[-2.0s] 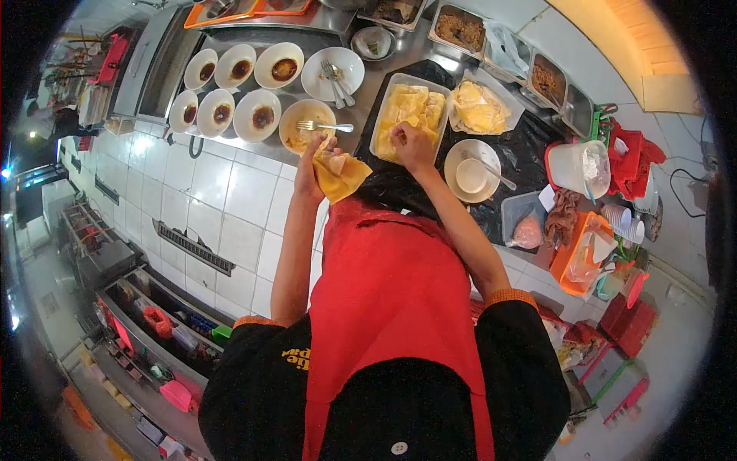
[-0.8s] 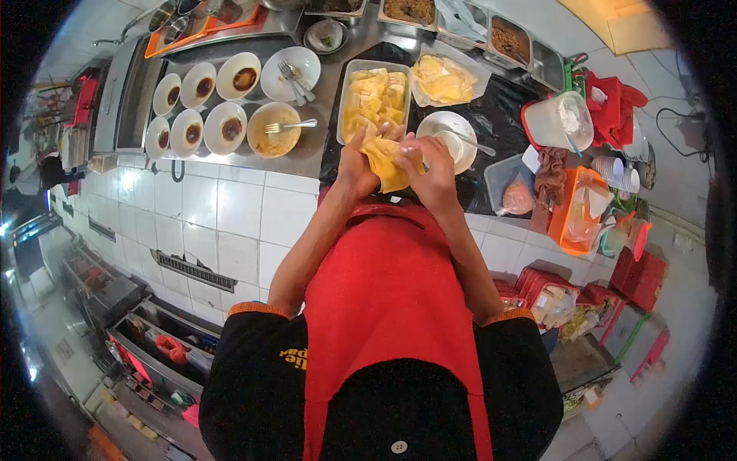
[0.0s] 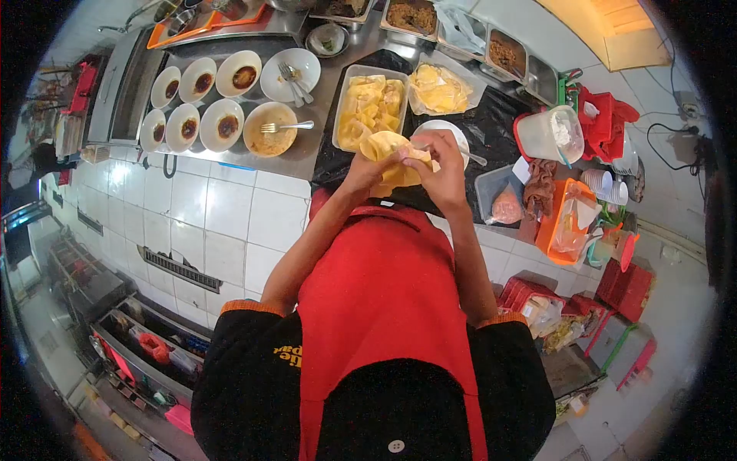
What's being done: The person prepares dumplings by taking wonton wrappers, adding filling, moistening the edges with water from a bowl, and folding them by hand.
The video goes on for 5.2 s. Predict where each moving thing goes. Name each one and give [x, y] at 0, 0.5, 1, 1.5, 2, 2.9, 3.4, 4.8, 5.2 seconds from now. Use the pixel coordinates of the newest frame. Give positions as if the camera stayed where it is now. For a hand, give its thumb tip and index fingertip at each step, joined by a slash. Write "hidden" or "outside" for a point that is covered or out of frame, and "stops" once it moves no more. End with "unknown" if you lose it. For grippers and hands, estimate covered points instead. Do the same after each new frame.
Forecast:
stack of yellow wonton wrappers: [387, 159] [388, 155] [392, 158] [368, 153] [308, 161] [328, 148] [381, 153] [389, 158] [396, 159]
yellow wonton: [407, 165] [410, 161] [409, 160] [391, 166] [387, 96] hidden hidden hidden hidden
left hand: [403, 152]/[400, 140] [402, 149]/[399, 137] [399, 134]/[399, 132] [380, 141]/[380, 141] [299, 124]/[303, 125] [312, 120]/[329, 112] [369, 113]/[392, 112] [409, 158]/[405, 151] [408, 140]/[411, 138]
right hand: [412, 158]/[418, 141] [414, 156]/[411, 138] [418, 139]/[422, 126] [391, 144]/[394, 132] [385, 83]/[386, 77] [365, 101]/[363, 91] [400, 148]/[405, 137] [425, 167]/[426, 150] [430, 153]/[435, 141]

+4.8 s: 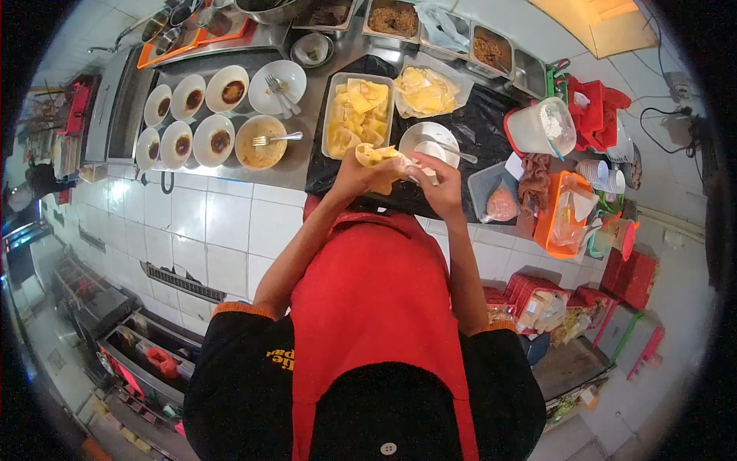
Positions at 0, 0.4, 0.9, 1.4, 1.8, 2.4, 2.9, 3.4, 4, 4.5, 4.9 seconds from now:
stack of yellow wonton wrappers: [375, 165] [382, 165] [370, 164] [301, 169] [305, 157] [359, 166] [363, 162] [360, 157] [368, 158] [330, 165] [303, 164]
yellow wonton: [401, 168] [402, 169] [390, 171] [365, 107] [360, 101] [358, 109] hidden hidden hidden hidden hidden
yellow wonton: hidden hidden hidden hidden hidden hidden [384, 164] [380, 164] [389, 163] [367, 141] [352, 121]
left hand: [396, 163]/[392, 156] [393, 146]/[396, 143] [380, 151]/[381, 149] [291, 145]/[295, 142] [288, 135]/[302, 124] [348, 133]/[368, 130] [375, 152]/[371, 141] [375, 152]/[371, 141] [378, 139]/[380, 135] [330, 143]/[334, 142] [283, 141]/[292, 132]
right hand: [413, 171]/[413, 154] [415, 156]/[420, 145] [392, 155]/[392, 141] [368, 100]/[367, 93] [367, 89]/[370, 82] [373, 157]/[375, 144] [385, 164]/[382, 147] [387, 161]/[384, 140] [396, 142]/[398, 126] [375, 130]/[374, 122] [357, 109]/[362, 102]

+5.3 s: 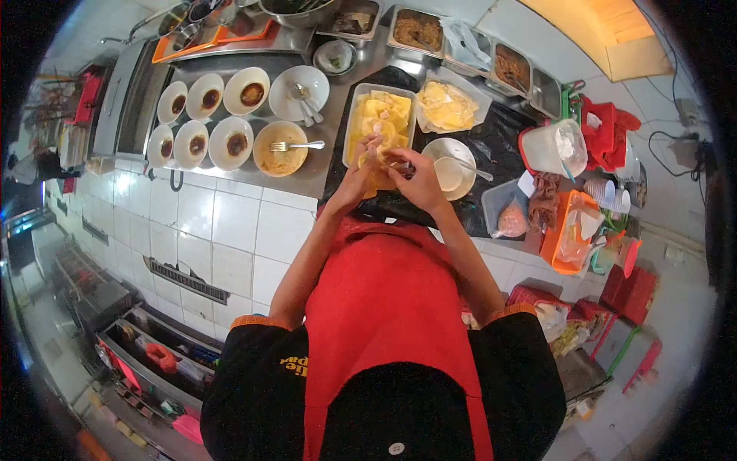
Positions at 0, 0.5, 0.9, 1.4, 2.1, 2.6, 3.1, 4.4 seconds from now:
stack of yellow wonton wrappers: [377, 171] [404, 170] [407, 174] [412, 176] [420, 172] [397, 178] [376, 145] hidden
left hand: [370, 149]/[376, 136] [402, 163]/[404, 161] [412, 168]/[410, 165] [417, 171]/[417, 169] [411, 158]/[412, 152] [393, 163]/[388, 156] [356, 146]/[351, 137] [342, 181]/[346, 173]
right hand: [387, 169]/[386, 152] [443, 180]/[449, 169] [439, 184]/[445, 166] [430, 179]/[431, 157] [429, 167]/[435, 146] [403, 169]/[405, 158] [380, 131]/[383, 126] [460, 99]/[461, 83]

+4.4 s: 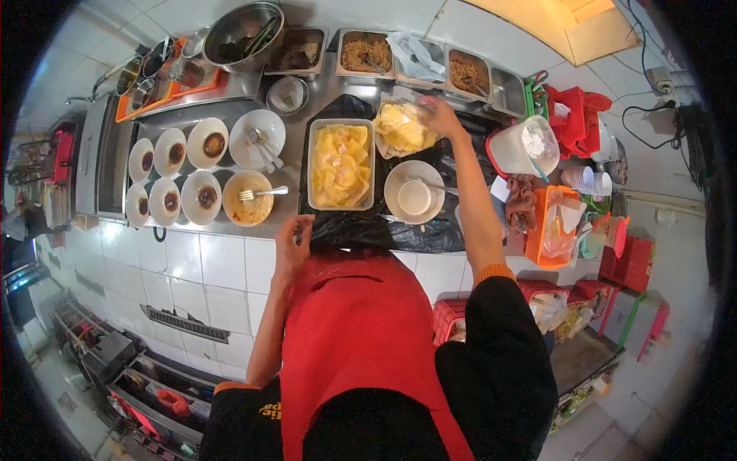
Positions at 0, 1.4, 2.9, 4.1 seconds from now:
stack of yellow wonton wrappers: [405, 121] [424, 182] [370, 191] [362, 196]
left hand: [309, 226]/[311, 218] [421, 194]/[419, 178] [382, 190]/[387, 180] [369, 191]/[370, 179]
right hand: [418, 117]/[418, 99] [424, 174]/[412, 156] [398, 201]/[404, 183] [385, 196]/[384, 176]

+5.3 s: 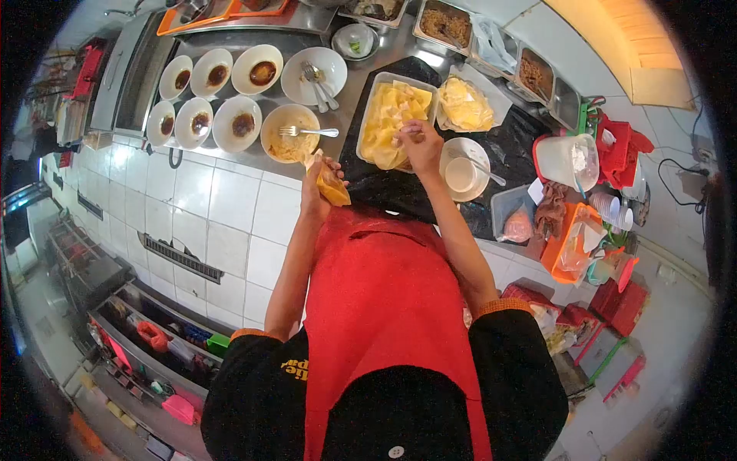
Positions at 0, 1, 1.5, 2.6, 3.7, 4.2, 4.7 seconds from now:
stack of yellow wonton wrappers: [330, 184] [333, 189] [335, 194] [306, 177] [310, 162] [330, 140] [358, 122]
blue plastic spoon: [579, 184] [590, 169] [579, 172] [416, 148] [425, 117] [583, 170] [581, 170]
left hand: [315, 158]/[327, 159] [312, 163]/[327, 160] [315, 170]/[331, 167] [289, 159]/[297, 153] [293, 137]/[305, 132] [313, 119]/[327, 114] [332, 95]/[364, 84]
right hand: [399, 133]/[408, 124] [592, 164]/[596, 163] [583, 180]/[584, 177] [425, 154]/[428, 152] [428, 121]/[432, 119] [586, 172]/[587, 171] [575, 169]/[583, 171]

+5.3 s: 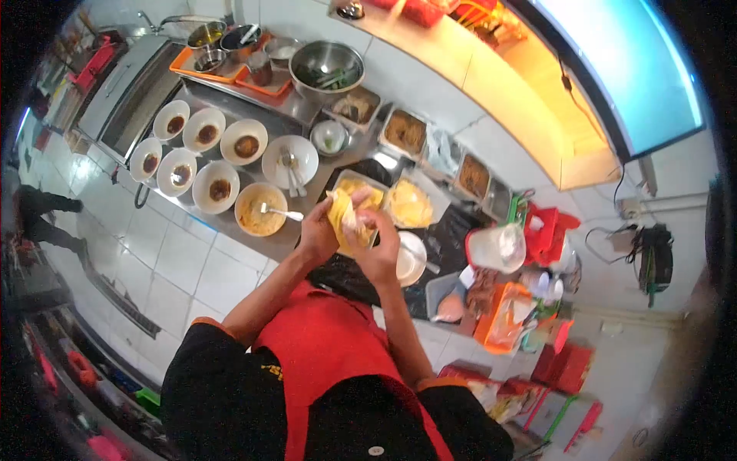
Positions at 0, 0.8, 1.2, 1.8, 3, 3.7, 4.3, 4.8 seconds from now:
stack of yellow wonton wrappers: [344, 219] [340, 232] [358, 236] [369, 247] [356, 233] [340, 232] [371, 228] [367, 234]
single yellow wonton wrapper: hidden hidden hidden hidden hidden [412, 192] [396, 221] [384, 227]
left hand: [331, 195]/[364, 190] [326, 202]/[366, 200] [353, 223]/[392, 209] [359, 215]/[394, 205] [347, 211]/[367, 210] [339, 217]/[353, 212] [366, 205]/[383, 212] [368, 221]/[376, 227]
right hand: [351, 229]/[363, 213] [362, 235]/[366, 222] [375, 243]/[382, 234] [379, 253]/[384, 241] [390, 214]/[395, 205] [412, 192]/[420, 184] [406, 214]/[411, 200] [386, 241]/[385, 224]

